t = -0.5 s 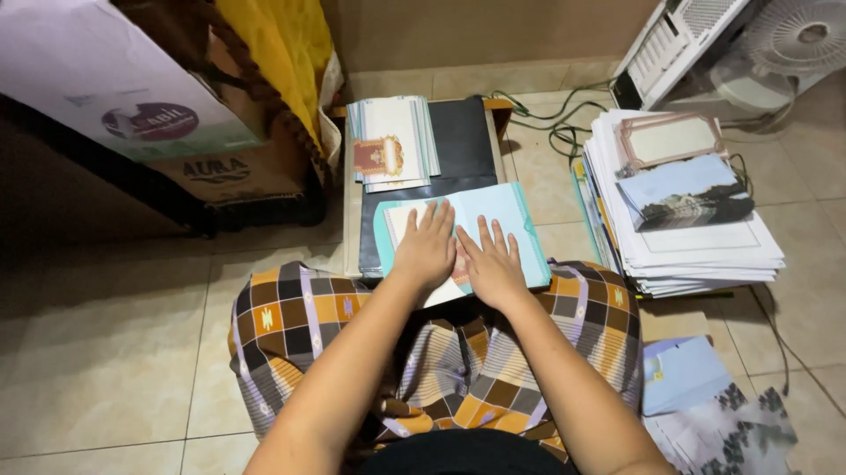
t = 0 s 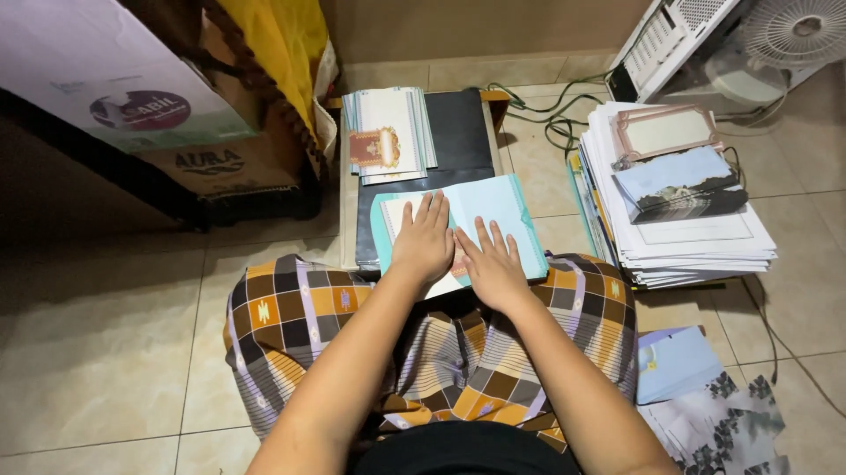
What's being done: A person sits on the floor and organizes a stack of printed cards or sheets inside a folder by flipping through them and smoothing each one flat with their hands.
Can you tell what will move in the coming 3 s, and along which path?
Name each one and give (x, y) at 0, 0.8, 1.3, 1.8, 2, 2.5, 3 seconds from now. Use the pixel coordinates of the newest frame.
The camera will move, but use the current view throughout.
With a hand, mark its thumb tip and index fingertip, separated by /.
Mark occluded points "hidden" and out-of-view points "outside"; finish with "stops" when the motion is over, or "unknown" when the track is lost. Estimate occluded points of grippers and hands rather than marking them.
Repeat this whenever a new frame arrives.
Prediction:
left hand: (448, 230)/(445, 202) (446, 233)/(443, 206) (440, 222)/(438, 194) (435, 225)/(429, 195) (435, 226)/(428, 197) (428, 223)/(425, 203) (431, 230)/(433, 218)
right hand: (466, 255)/(458, 230) (456, 233)/(450, 210) (457, 230)/(449, 207) (474, 260)/(443, 235) (472, 249)/(439, 224) (467, 256)/(445, 231) (454, 264)/(450, 236)

